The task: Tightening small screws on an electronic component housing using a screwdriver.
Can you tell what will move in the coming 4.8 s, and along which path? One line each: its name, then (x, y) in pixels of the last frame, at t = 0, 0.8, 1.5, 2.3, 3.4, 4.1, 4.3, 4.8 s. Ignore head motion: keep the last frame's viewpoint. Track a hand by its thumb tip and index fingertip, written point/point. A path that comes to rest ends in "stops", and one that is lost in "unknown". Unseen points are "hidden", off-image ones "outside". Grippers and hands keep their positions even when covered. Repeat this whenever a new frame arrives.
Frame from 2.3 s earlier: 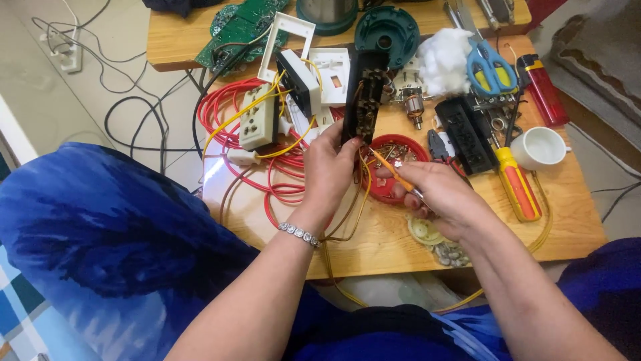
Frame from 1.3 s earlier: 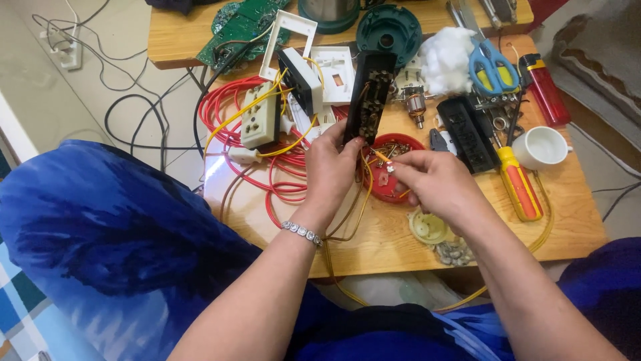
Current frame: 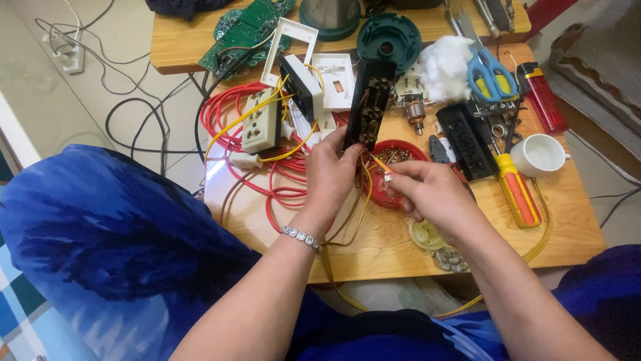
black plastic socket housing: (370, 104) (371, 104) (373, 104) (370, 104) (348, 97) (347, 108) stops
small orange screwdriver: (386, 168) (402, 184) (401, 185) (404, 190) (418, 141) (431, 133) (425, 132) (421, 129)
yellow power cord: (357, 225) (357, 226) (358, 226) (353, 222) (373, 227) (382, 227) stops
left hand: (361, 149)/(356, 127) (359, 147)/(357, 127) (360, 148)/(358, 126) (362, 148)/(357, 127) (376, 137)/(355, 108) (380, 146)/(364, 129) stops
right hand: (392, 179)/(391, 173) (393, 166)/(386, 176) (393, 168)/(384, 173) (389, 168)/(378, 179) (401, 154)/(405, 145) (407, 150)/(407, 146) (402, 144)/(402, 150) (403, 138)/(399, 145)

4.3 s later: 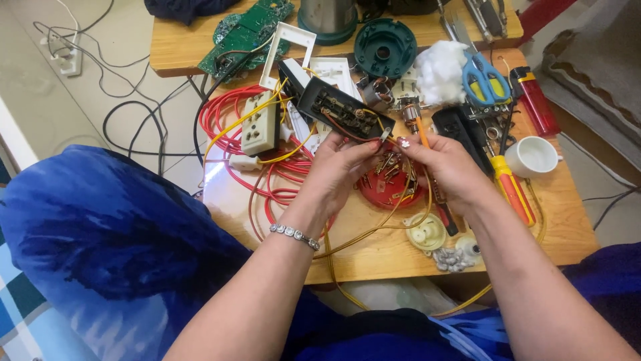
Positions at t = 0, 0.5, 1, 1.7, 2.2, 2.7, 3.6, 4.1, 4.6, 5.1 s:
black plastic socket housing: (346, 110) (345, 112) (348, 110) (345, 105) (348, 108) (350, 114) (345, 108) (354, 114) (362, 113) (361, 105)
small orange screwdriver: (422, 132) (417, 129) (415, 131) (415, 128) (421, 129) (421, 130) (415, 124) (435, 131) (421, 141) (416, 135)
yellow power cord: (379, 228) (377, 227) (379, 231) (377, 230) (380, 231) (381, 232) (377, 230) (376, 240) (366, 252) (365, 249)
left hand: (379, 146)/(364, 128) (380, 146)/(365, 131) (377, 142)/(366, 132) (375, 137)/(355, 121) (379, 141)/(361, 125) (379, 145)/(363, 129) (372, 137)/(352, 120) (375, 145)/(361, 128) (376, 156)/(355, 119) (382, 151)/(357, 109)
right hand: (399, 144)/(398, 150) (399, 138)/(396, 145) (396, 139)/(395, 149) (395, 137)/(392, 140) (398, 136)/(398, 138) (396, 140)/(396, 142) (397, 128)/(393, 140) (400, 146)/(402, 121) (394, 162)/(395, 149) (392, 156)/(394, 145)

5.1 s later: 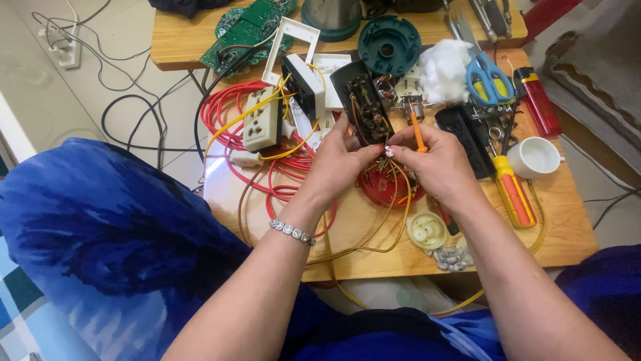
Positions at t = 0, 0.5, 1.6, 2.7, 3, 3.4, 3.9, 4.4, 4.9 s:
black plastic socket housing: (363, 103) (381, 87) (412, 90) (392, 102) (390, 103) (389, 104) (387, 104) (387, 105) (395, 110)
small orange screwdriver: (418, 134) (420, 129) (424, 138) (460, 124) (437, 140) (424, 151) (403, 154) (407, 148) hidden
yellow power cord: (365, 248) (356, 237) (345, 214) (330, 224) (338, 221) stops
left hand: (384, 150)/(358, 107) (383, 140)/(368, 114) (384, 140)/(372, 105) (365, 138)/(358, 114) (364, 137)/(354, 115) (367, 138)/(357, 116) (364, 139)/(355, 119) (365, 139)/(354, 118) (369, 147)/(362, 118)
right hand: (393, 155)/(396, 144) (386, 140)/(391, 135) (393, 139)/(394, 131) (454, 149)/(464, 118) (436, 153)/(441, 127) (415, 161)/(419, 142) (402, 182)/(402, 176) (403, 172)/(405, 168) (384, 146)/(384, 141)

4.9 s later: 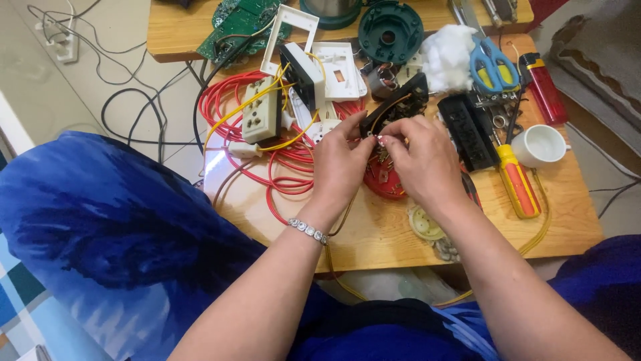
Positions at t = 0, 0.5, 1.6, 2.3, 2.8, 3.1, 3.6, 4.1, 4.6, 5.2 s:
small orange screwdriver: hidden hidden hidden (410, 147) (414, 156) (398, 155) (395, 154) (394, 154) (392, 150) (397, 145)
left hand: (370, 142)/(362, 113) (374, 144)/(371, 114) (380, 144)/(372, 122) (369, 140)/(361, 115) (362, 138)/(356, 110) (366, 143)/(360, 114) stops
right hand: (386, 141)/(385, 136) (389, 137)/(385, 137) (387, 136)/(384, 133) (411, 165)/(437, 154) (432, 177)/(423, 163) (414, 172)/(404, 157) (411, 169)/(403, 153) (410, 168)/(400, 154) (403, 166)/(400, 150) (410, 157)/(405, 146)

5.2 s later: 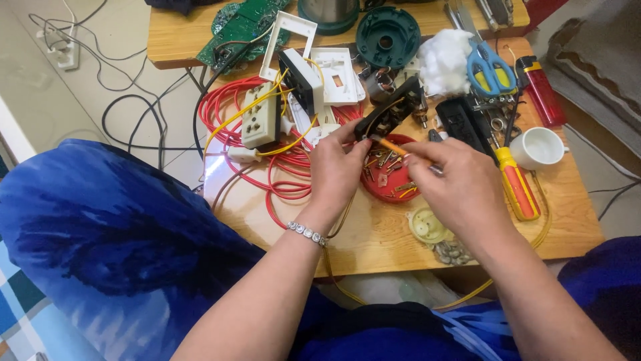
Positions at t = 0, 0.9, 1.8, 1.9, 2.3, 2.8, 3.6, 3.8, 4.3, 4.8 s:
black plastic socket housing: (390, 109) (387, 98) (395, 84) (391, 83) (399, 79) (417, 93) (385, 92) (381, 96) (389, 102) (398, 112)
small orange screwdriver: (397, 149) (398, 149) (406, 147) (406, 147) (406, 162) (423, 145) (447, 153) (458, 172) stops
yellow power cord: (342, 221) (335, 224) (339, 220) (338, 220) (340, 221) (354, 220) (332, 215) (332, 214) (339, 215) (344, 213)
left hand: (367, 145)/(360, 119) (369, 135)/(356, 118) (366, 129)/(357, 103) (364, 127)/(355, 103) (373, 128)/(363, 105) (377, 126)/(386, 98) (359, 130)/(350, 108) (358, 132)/(347, 111) (369, 138)/(360, 115) (373, 150)/(364, 127)
right hand: (409, 161)/(405, 150) (415, 163)/(408, 149) (422, 162)/(415, 151) (422, 161)/(415, 150) (411, 156)/(403, 149) (434, 162)/(432, 150) (443, 165)/(448, 146) (410, 166)/(409, 158) (384, 174)/(382, 170) (399, 151)/(398, 146)

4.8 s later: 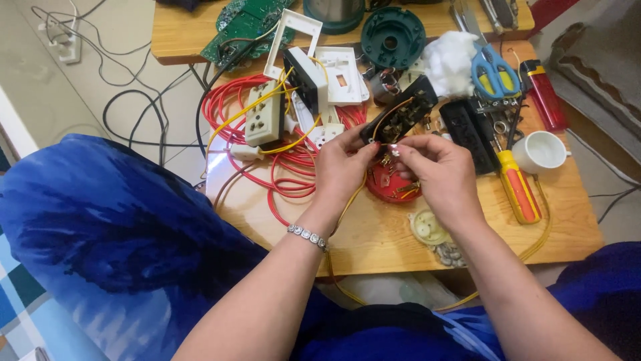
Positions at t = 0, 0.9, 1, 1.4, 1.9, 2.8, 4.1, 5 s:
small orange screwdriver: (460, 172) (460, 172) (460, 172) (460, 172) (460, 172) hidden hidden (434, 155)
right hand: (401, 151)/(400, 146) (386, 146)/(387, 141) (387, 147)/(387, 143) (387, 145)/(389, 145) (380, 142)/(382, 139) (384, 149)/(385, 142) (382, 147)/(382, 143) (416, 150)/(417, 143)

